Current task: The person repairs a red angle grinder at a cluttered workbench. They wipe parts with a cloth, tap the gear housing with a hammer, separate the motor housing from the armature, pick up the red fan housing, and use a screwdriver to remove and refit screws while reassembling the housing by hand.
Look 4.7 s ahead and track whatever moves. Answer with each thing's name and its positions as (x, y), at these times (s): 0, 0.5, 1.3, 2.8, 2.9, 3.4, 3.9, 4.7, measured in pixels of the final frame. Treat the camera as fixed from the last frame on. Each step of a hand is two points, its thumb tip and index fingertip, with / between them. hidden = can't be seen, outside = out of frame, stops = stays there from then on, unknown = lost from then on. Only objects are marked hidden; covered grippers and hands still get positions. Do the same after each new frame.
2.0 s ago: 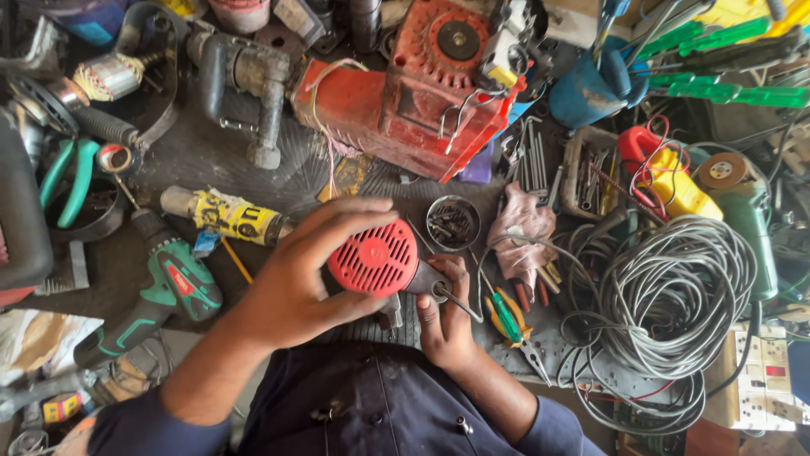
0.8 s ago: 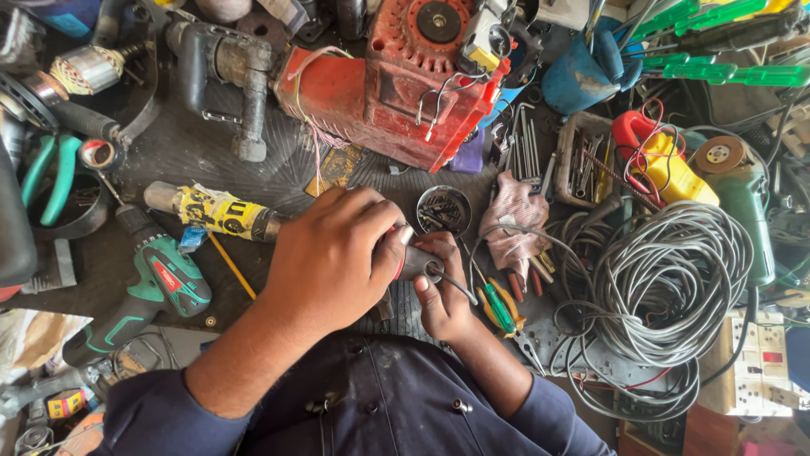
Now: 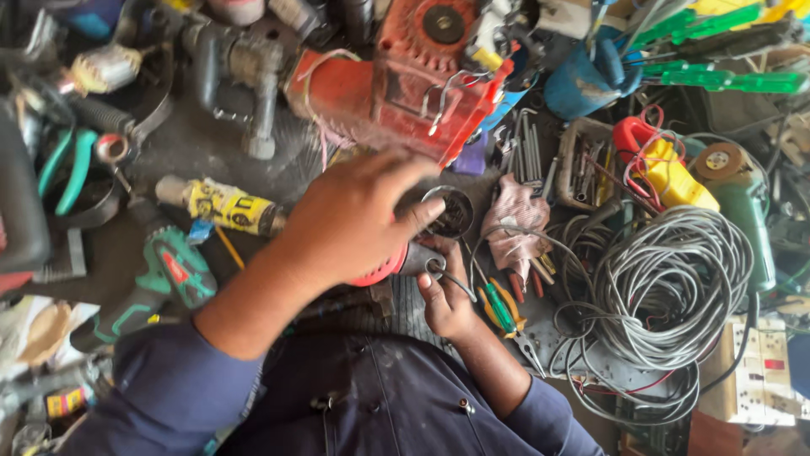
red vented motor cover: (382, 265) (382, 265) (361, 244) (365, 249) (364, 249) (359, 247) (363, 240) (363, 240)
hammer with blue-black handle: (369, 303) (369, 303) (339, 310) (299, 244) (315, 238) (323, 247) (344, 349) (365, 317)
left hand: (429, 205)/(421, 172) (323, 291)/(317, 223) (307, 324)/(309, 314) (224, 295)/(300, 232) (216, 292)/(299, 235) (232, 305)/(309, 240) (307, 377)/(331, 326) (358, 333)/(370, 299)
right hand: (420, 274)/(426, 237) (430, 344)/(443, 319) (351, 290)/(362, 174) (402, 288)/(407, 256) (403, 287)/(406, 253) (399, 282)/(405, 248) (402, 378)/(417, 372) outside

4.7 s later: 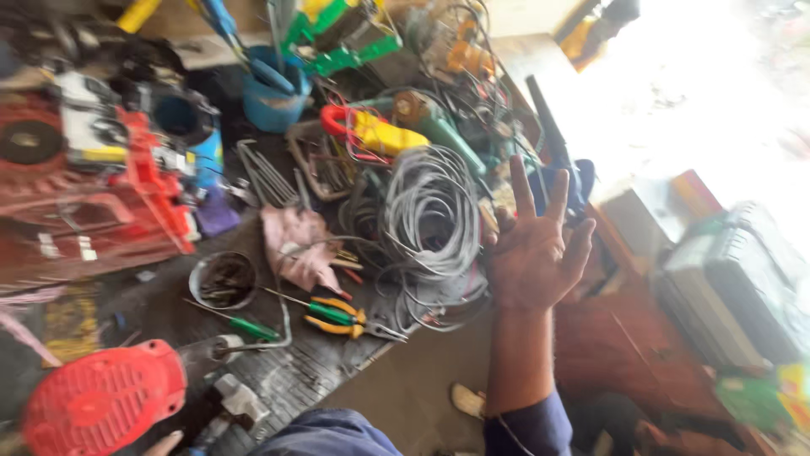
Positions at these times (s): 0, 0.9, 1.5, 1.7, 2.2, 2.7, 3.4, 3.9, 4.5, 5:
hammer with blue-black handle: (218, 424) (369, 309) (296, 175) (265, 180) stops
small dark screw: hidden hidden hidden hidden hidden hidden outside (68, 450) hidden hidden
small dark screw: hidden hidden hidden hidden hidden (232, 265) (262, 404) (204, 269) (178, 298) (151, 327)
left hand: (223, 443)/(212, 404) outside outside outside outside outside outside (83, 450)/outside outside outside
right hand: (587, 235)/(560, 174) (423, 300)/(404, 274) (315, 227)/(312, 196) (302, 231)/(277, 205) (232, 268)/(223, 263) (234, 270)/(234, 257) (265, 421)/(249, 403) (219, 267)/(211, 252) (189, 297)/(177, 290) (185, 325)/(160, 322)

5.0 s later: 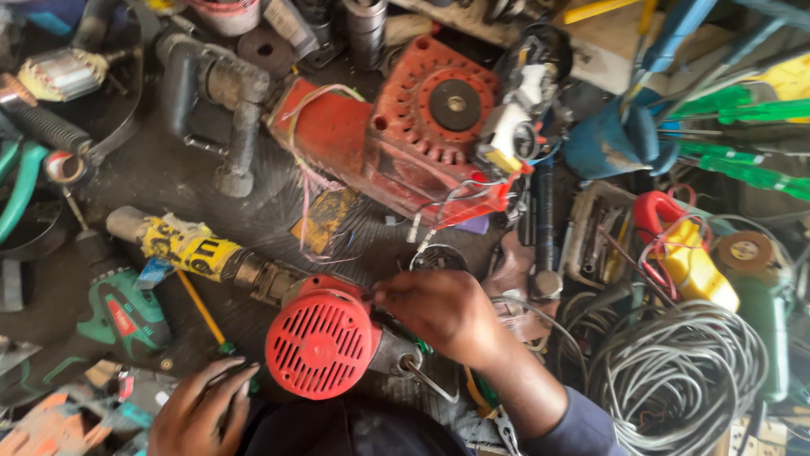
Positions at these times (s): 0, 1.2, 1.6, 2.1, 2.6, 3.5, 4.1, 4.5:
red rebar T-handle wrench: hidden hidden hidden hidden (652, 250) (389, 338) (409, 345) (440, 255)
left hand: (242, 389)/(250, 368) (211, 394)/(227, 363) (158, 392)/(184, 363) (167, 440)/(163, 364) (166, 328)/(188, 307) (404, 323)/(397, 301) (381, 332)/(402, 309) (397, 336)/(388, 287)
right hand: (394, 317)/(383, 302) (546, 391)/(579, 381) (496, 398)/(509, 383) (506, 405)/(534, 382) (616, 255)/(624, 246) outside outside (429, 415)/(451, 386)

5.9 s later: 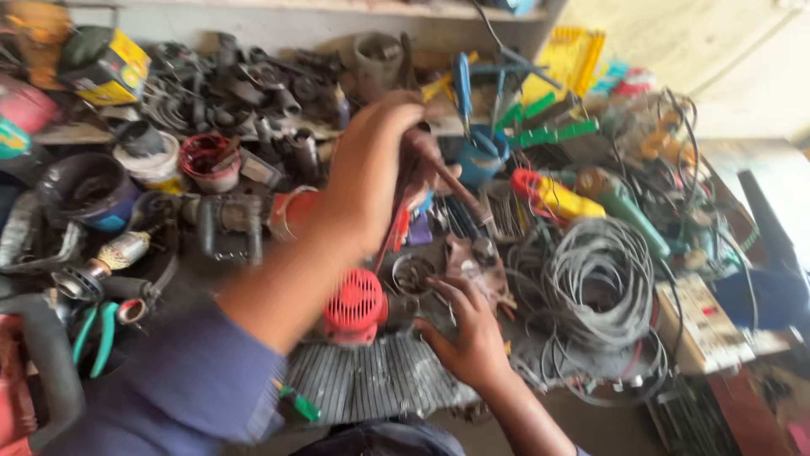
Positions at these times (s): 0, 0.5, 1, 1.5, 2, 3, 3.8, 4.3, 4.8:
red rebar T-handle wrench: (424, 152) (389, 153) (405, 178) (372, 195) (344, 241) (331, 222) (328, 219) (390, 207) (413, 101)
left hand: (464, 102)/(478, 129) (393, 126)/(422, 108) (405, 192)/(410, 158) (424, 209)/(383, 172) (381, 218)/(372, 189) (389, 236)/(380, 223) (388, 229)/(381, 217) (392, 156)/(398, 224) (372, 154)/(357, 119)
right hand: (423, 322)/(435, 284) (418, 319)/(417, 305) (403, 342)/(393, 302) (418, 305)/(394, 281) (378, 279)/(377, 269) (380, 281)/(378, 252) (373, 271)/(371, 259) (370, 340)/(377, 277) (378, 332)/(372, 301)

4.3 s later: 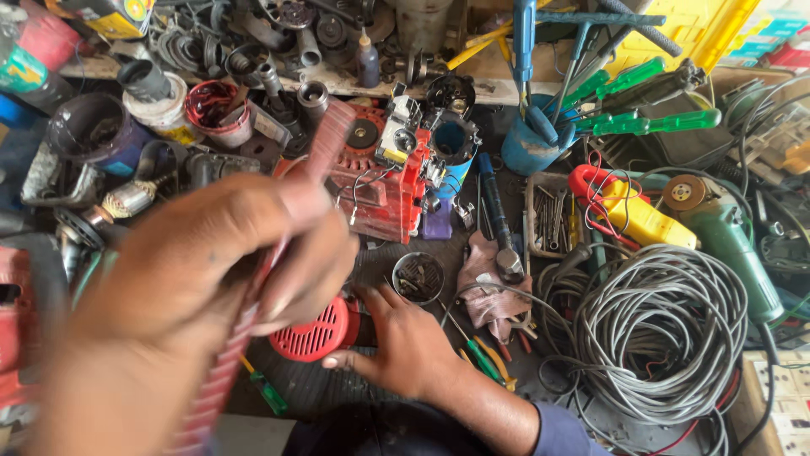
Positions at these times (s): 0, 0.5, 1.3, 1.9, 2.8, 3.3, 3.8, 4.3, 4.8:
red vented motor cover: (310, 329) (310, 329) (310, 329) (310, 329) (310, 329) (310, 329) (302, 353) (308, 353) (320, 317)
red rebar T-handle wrench: (263, 272) (366, 78) (337, 95) (422, 198) (185, 262) outside (191, 258) (150, 280) (89, 312)
left hand: (280, 185)/(283, 296) (291, 161)/(267, 105) (334, 278)/(288, 291) (238, 143)/(216, 180) unknown
right hand: (330, 363)/(357, 285) (355, 343)/(357, 304) (356, 350)/(356, 293) (359, 347)/(359, 301) (355, 344)/(367, 304) (297, 387)/(306, 288) (277, 343)/(278, 328) (287, 321)/(289, 288) (311, 298)/(306, 287)

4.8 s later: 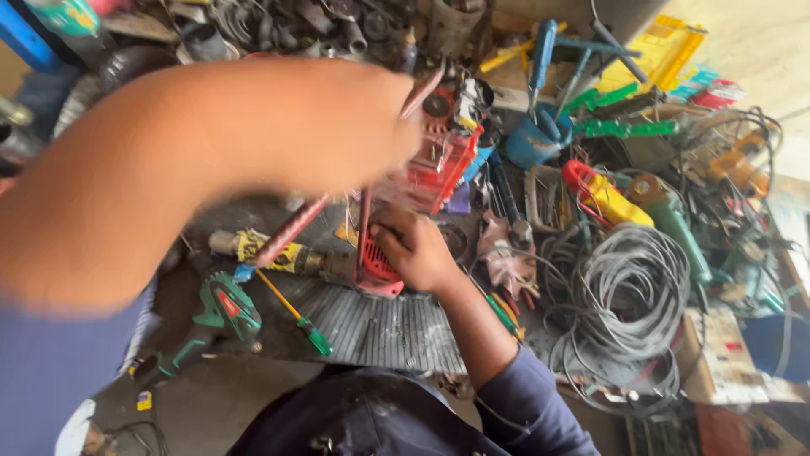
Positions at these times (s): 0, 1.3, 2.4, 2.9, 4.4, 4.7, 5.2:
red vented motor cover: (380, 260) (377, 257) (377, 261) (379, 254) (380, 251) (369, 272) (385, 258)
red rebar T-handle wrench: (354, 171) (367, 244) (337, 240) (346, 202) (383, 257) (350, 244) (360, 224)
left hand: (415, 172)/(402, 164) (362, 189)/(340, 186) (406, 164)/(384, 183) (388, 133)/(398, 118) (390, 200)/(385, 180) (446, 208)/(439, 204) (372, 190)/(365, 168)

